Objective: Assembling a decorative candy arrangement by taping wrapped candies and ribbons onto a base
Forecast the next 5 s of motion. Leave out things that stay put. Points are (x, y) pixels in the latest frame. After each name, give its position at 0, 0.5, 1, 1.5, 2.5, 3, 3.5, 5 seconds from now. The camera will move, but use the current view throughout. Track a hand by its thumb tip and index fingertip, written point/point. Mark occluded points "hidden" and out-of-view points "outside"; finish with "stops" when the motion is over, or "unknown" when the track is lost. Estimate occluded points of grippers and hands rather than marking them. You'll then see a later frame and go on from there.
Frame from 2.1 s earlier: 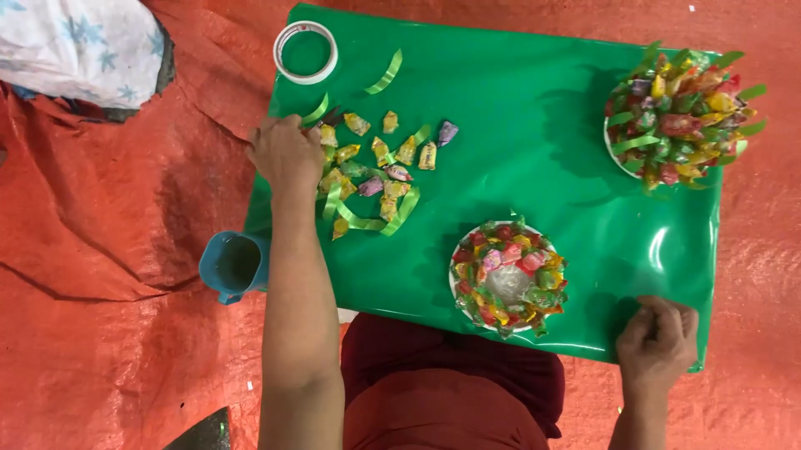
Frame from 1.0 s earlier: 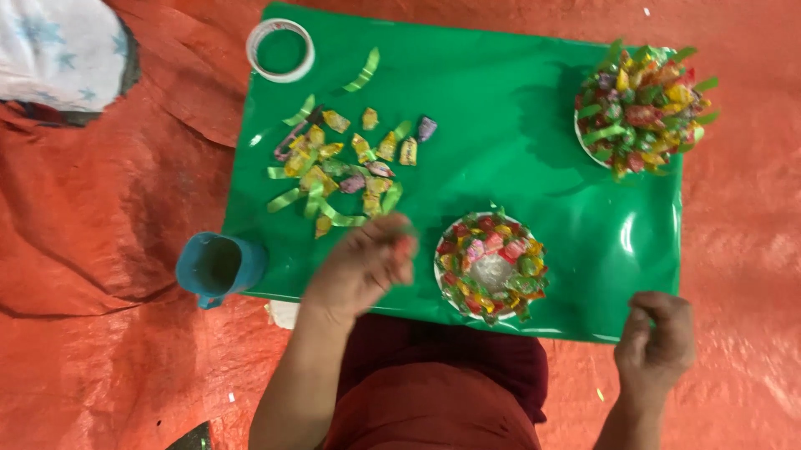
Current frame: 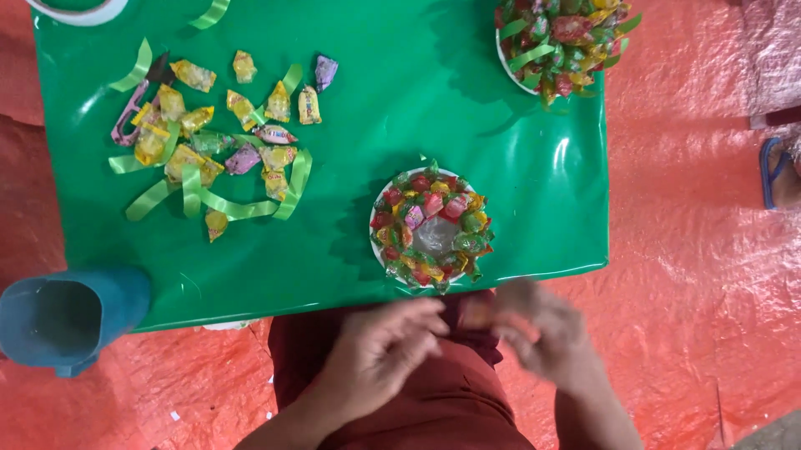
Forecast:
red wrapped candy: (473, 312) (458, 239) (455, 237) (452, 235) (457, 216) stops
pink-purple wrapped candy: (243, 159) (243, 159) (243, 159) (243, 159) (243, 159) (243, 159) (243, 159) (415, 295)
left hand: (428, 343)/(437, 306) (359, 265)/(361, 246) (357, 264)/(358, 245) (353, 263)/(355, 242) (363, 283)/(352, 244) (166, 168)/(161, 153) (324, 92)/(319, 79) (408, 306)/(411, 284)
right hand: (497, 328)/(501, 325) (468, 246)/(462, 244) (475, 237)/(457, 237) (477, 230)/(454, 241) (527, 228)/(536, 185) (535, 397)/(522, 383) (503, 395)/(496, 385) (475, 328)/(469, 313)

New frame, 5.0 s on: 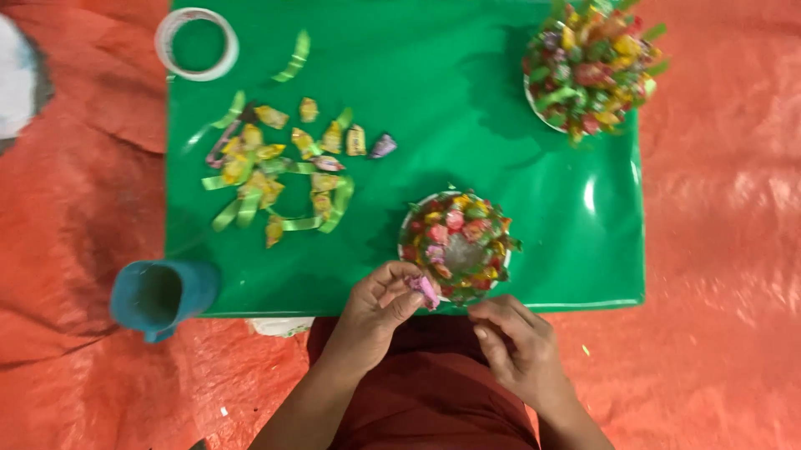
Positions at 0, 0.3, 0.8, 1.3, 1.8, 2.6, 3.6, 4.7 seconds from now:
pink-purple wrapped candy: (425, 290) (458, 321) (459, 324) (480, 247) (478, 248) (477, 250) (482, 234) (482, 234)
white and pink printed candy: (328, 164) (328, 164) (328, 164) (328, 164) (328, 164) (328, 164) (328, 164) (408, 232)
left hand: (418, 298)/(422, 279) (452, 332)/(451, 308) (458, 339)/(454, 325) (396, 294)/(393, 277) (391, 290)/(386, 273) (388, 289)/(383, 273) (396, 294)/(381, 254) (412, 240)/(417, 218)
right hand: (481, 326)/(475, 310) (467, 337)/(475, 320) (469, 338)/(470, 321) (485, 254)/(482, 238) (483, 248)/(478, 239) (490, 249)/(475, 231) (534, 269)/(549, 220) (561, 253)/(572, 228)

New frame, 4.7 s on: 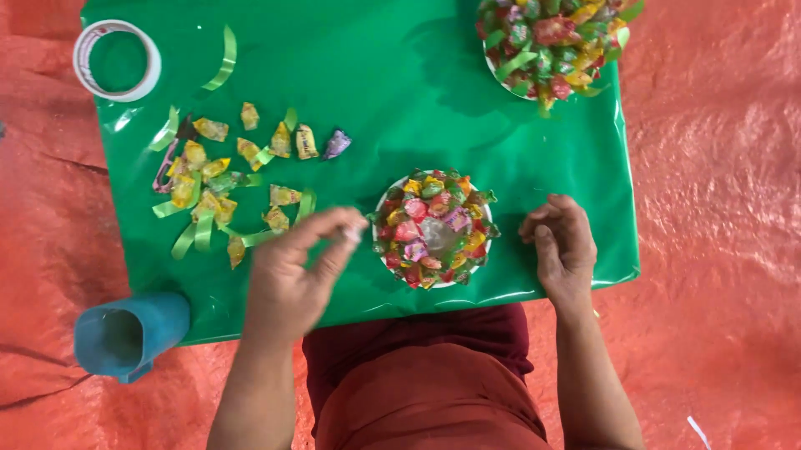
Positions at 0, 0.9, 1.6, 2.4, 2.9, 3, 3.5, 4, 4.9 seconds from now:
white and pink printed candy: (352, 233) (432, 244) (429, 241) (446, 240) stops
lavender wrapped candy: (337, 143) (337, 143) (337, 143) (337, 143) (326, 135) (330, 149) (356, 239) (425, 255) (429, 258)
left hand: (354, 242)/(357, 217) (361, 253)/(359, 226) (338, 257)/(337, 233) (331, 258)/(327, 234) (320, 154)/(321, 148) (331, 145)/(330, 145) (350, 250)/(344, 229) (426, 269)/(437, 254) (436, 257)/(441, 255)
right hand: (543, 225)/(551, 197) (444, 251)/(438, 250) (438, 241)/(433, 244) (503, 249)/(490, 233) (567, 237)/(562, 223) (567, 234)/(562, 224) (558, 245)/(551, 235) (550, 253)/(550, 246) (556, 269)/(545, 260)

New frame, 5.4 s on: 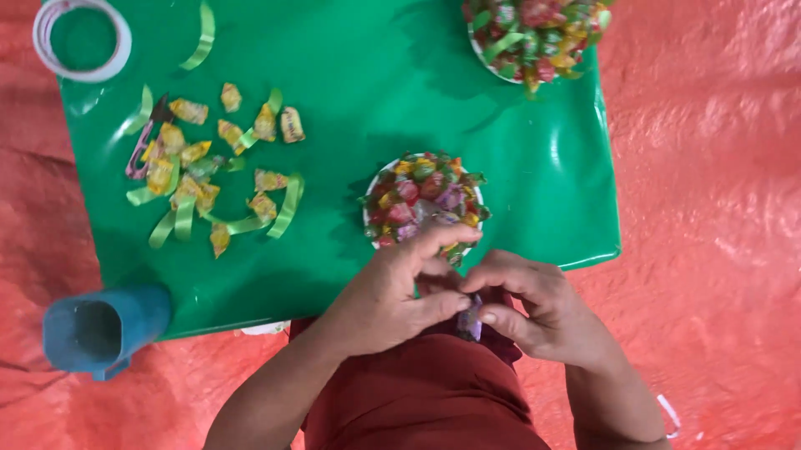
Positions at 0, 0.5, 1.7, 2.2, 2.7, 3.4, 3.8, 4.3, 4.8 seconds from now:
candy arrangement on white plate with open centre: (424, 206) (424, 206) (424, 206) (424, 206) (433, 218) (438, 227) stops
lavender wrapped candy: (469, 318) (460, 367) (428, 242) (455, 242) stops
yellow wrapped candy: (189, 111) (189, 111) (189, 111) (189, 111) (189, 111) (189, 111) (189, 111) (224, 108) (305, 178)
left hand: (463, 304)/(477, 232) (443, 376)/(457, 342) (347, 271)/(344, 231) (345, 269)/(340, 230) (368, 285)/(367, 248) (364, 385)/(367, 356) (225, 219)/(223, 201) (227, 125)/(222, 111) (272, 195)/(294, 172)
right hand: (482, 306)/(462, 292) (470, 374)/(474, 361) (437, 245)/(426, 237) (475, 261)/(472, 230) (513, 229)/(521, 186) (575, 215)/(598, 183) (556, 218)/(570, 191) (550, 225)/(558, 202) (548, 216)/(553, 192)

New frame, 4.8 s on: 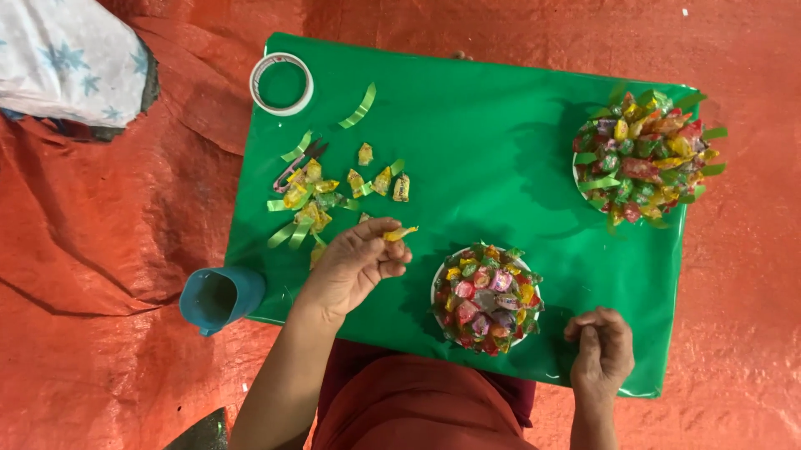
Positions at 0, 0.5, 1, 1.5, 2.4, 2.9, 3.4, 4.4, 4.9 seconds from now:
yellow wrapped candy: (398, 234) (480, 308) (477, 293) (484, 288) stops
yellow wrapped candy: (355, 183) (355, 183) (355, 183) (355, 183) (343, 186) (351, 199) (474, 391) (464, 449) (510, 346)
left hand: (373, 241)/(392, 228) (468, 314)/(486, 302) (479, 298)/(477, 291) (479, 288)/(475, 290) (345, 183)/(342, 174) (339, 191)/(341, 197) (473, 394)/(475, 391) outside/(461, 441) (424, 369)/(435, 342)
right hand: (589, 329)/(600, 310) (584, 333)/(588, 318) (577, 332)/(582, 315) (575, 332)/(577, 317) (577, 334)/(575, 322) (583, 335)/(580, 322) (466, 406)/(476, 373) outside/(471, 443) (508, 367)/(515, 349)

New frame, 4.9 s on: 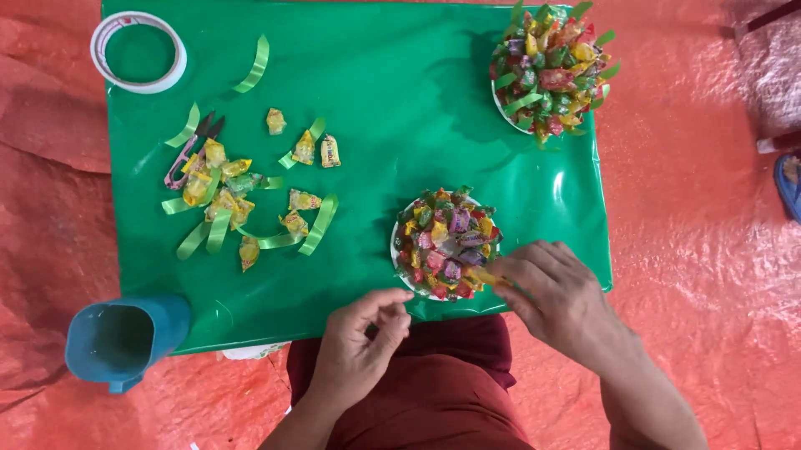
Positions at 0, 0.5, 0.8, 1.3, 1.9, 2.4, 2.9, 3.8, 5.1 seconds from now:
yellow wrapped candy: (484, 276) (435, 277) (442, 272) (449, 254) (434, 249) (428, 255) (438, 263) (438, 263) hidden
cream candy with dark lettering: (329, 151) (329, 151) (329, 151) (329, 151) (329, 151) (329, 151) (329, 151) (374, 230) hidden
left hand: (411, 326)/(415, 297) (438, 296)/(440, 264) (430, 282)/(434, 259) (443, 266)/(450, 257) (426, 269)/(441, 252) (420, 279)/(435, 265) (312, 211)/(322, 188) (363, 235)/(365, 208) (456, 266)/(465, 256)
right hand: (489, 295)/(490, 275) (502, 284)/(495, 263) (536, 257)/(532, 243) (522, 261)/(518, 252) (520, 261)/(518, 254) (517, 264)/(514, 255) (529, 269)/(524, 258) (537, 257)/(526, 253) (521, 263)/(516, 254)

